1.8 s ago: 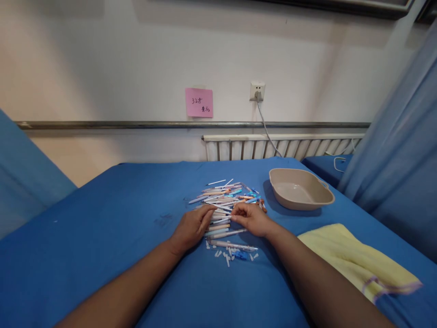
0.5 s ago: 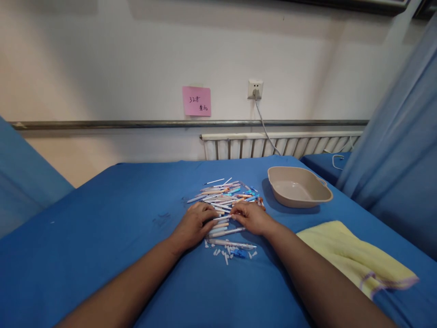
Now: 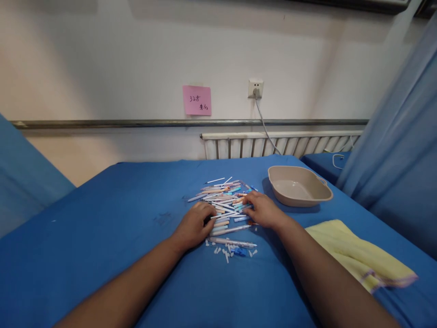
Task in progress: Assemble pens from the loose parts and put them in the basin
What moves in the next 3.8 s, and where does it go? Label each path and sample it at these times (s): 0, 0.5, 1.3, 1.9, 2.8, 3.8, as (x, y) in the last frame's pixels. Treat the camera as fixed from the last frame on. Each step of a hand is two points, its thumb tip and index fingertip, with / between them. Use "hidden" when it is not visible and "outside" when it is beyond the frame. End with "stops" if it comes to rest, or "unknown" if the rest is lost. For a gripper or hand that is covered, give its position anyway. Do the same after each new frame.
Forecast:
white pen: (231, 230) (219, 226) hidden hidden hidden hidden
pale pink pen: (233, 242) (233, 242) (233, 242) (233, 242) (233, 242) (224, 235)
left hand: (214, 219)/(218, 218) (211, 213)/(214, 209) (214, 215)/(220, 210) (211, 212)/(216, 207) (216, 216)/(217, 209) (216, 219)/(221, 214)
right hand: (244, 212)/(243, 208) (233, 225)/(230, 225) (231, 217)/(231, 219) (230, 217)/(231, 220) (233, 217)/(232, 220) (237, 240)/(233, 238)

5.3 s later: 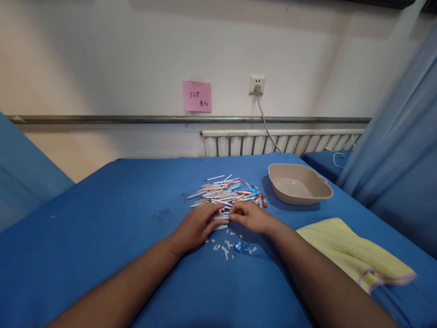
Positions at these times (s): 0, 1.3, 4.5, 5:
left hand: (221, 221)/(224, 208) (207, 212)/(213, 206) (205, 221)/(211, 216) (202, 219)/(209, 213)
right hand: (231, 218)/(231, 219) (248, 210)/(247, 214) unknown

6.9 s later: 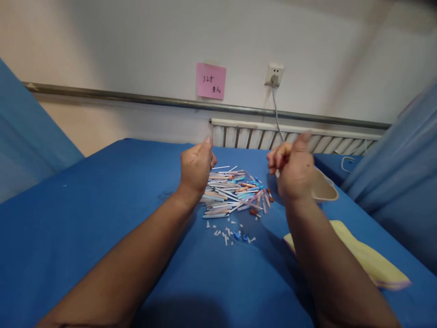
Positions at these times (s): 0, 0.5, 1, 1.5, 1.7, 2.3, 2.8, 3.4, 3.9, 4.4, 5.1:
yellow towel: (358, 255) (342, 246) (332, 269) (306, 271) stops
left hand: (209, 137)/(210, 165) (245, 222)/(232, 236) (244, 231)/(231, 244) (236, 221)/(226, 235) (233, 215)/(226, 229) (217, 195)/(215, 209) (219, 196)/(217, 210) (213, 220)/(215, 221) (219, 229)/(215, 233) (218, 213)/(219, 215) (209, 204)/(209, 204)
right hand: (306, 137)/(275, 167) (312, 267)/(315, 261) (294, 275)/(299, 282) (287, 182)/(275, 194) (292, 188)/(286, 193) (252, 178)/(251, 190) (240, 211)/(236, 211) (236, 207)/(233, 208) (236, 208)/(233, 210) (236, 208)/(233, 208) (239, 202)/(238, 207)

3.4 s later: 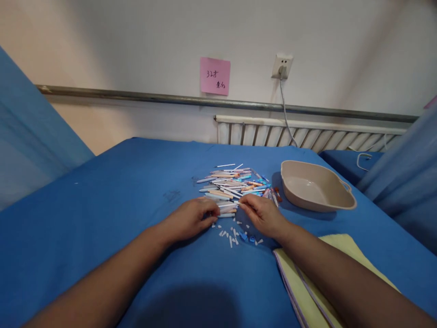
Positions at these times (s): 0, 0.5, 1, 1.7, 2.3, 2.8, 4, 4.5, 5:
translucent pen barrel: hidden hidden hidden hidden hidden hidden (218, 193) (218, 198) (223, 204)
white pen refill: hidden hidden hidden hidden hidden hidden (234, 192) (233, 198) (234, 203)
left hand: (217, 219)/(220, 220) (223, 229)/(219, 233) (223, 212)/(223, 214) (213, 203)/(214, 203) (222, 216)/(222, 212) (221, 204)/(222, 202) (217, 194)/(215, 191) (223, 201)/(221, 198) (226, 209)/(226, 203)
right hand: (242, 207)/(239, 207) (242, 208)/(238, 209) (242, 207)/(238, 208) (245, 201)/(243, 206) (244, 202)/(244, 203) (245, 197)/(247, 200) (245, 199)/(247, 201) (242, 202)/(243, 204) (240, 206)/(242, 207)

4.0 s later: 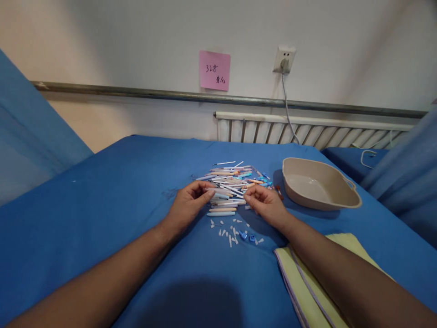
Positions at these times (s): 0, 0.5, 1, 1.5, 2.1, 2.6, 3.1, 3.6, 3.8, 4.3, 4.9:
translucent pen barrel: (217, 191) (217, 196) (222, 203) (225, 206) (224, 201) (223, 199) (221, 197) (219, 195) stops
white pen refill: (234, 190) (232, 196) (233, 202) (237, 208) (239, 205) (235, 202) (236, 203) (240, 199) stops
left hand: (216, 192)/(214, 189) (222, 199)/(220, 196) (225, 207)/(225, 202) (226, 209)/(227, 206) (224, 205)/(223, 199) (224, 205)/(223, 199) (222, 203)/(221, 196) (218, 200)/(217, 194) stops
right hand: (245, 198)/(247, 200) (242, 201)/(243, 203) (239, 204)/(241, 206) (240, 210)/(237, 205) (238, 209)/(239, 206) (243, 203)/(242, 205) (247, 202)/(246, 204) (250, 199)/(250, 202) stops

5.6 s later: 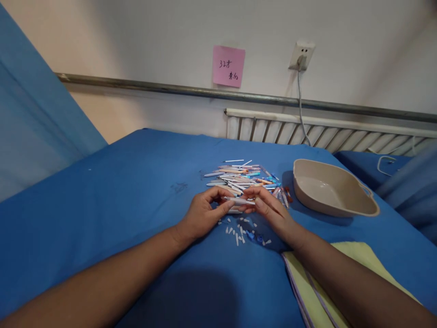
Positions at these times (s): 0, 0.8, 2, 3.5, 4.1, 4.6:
translucent pen barrel: (237, 200) (246, 205) (239, 201) (233, 184) stops
white pen refill: (248, 202) (258, 201) (248, 187) (239, 172) stops
orange pen part: hidden hidden hidden hidden (261, 199) (265, 180)
left hand: (235, 203)/(235, 199) (239, 212)/(243, 209) (236, 207)/(244, 214) (231, 196)/(231, 198) stops
right hand: (256, 201)/(246, 195) (272, 198)/(253, 184) (259, 191)/(251, 187) (261, 213)/(264, 213) (266, 203)/(262, 204) (273, 184)/(270, 186)

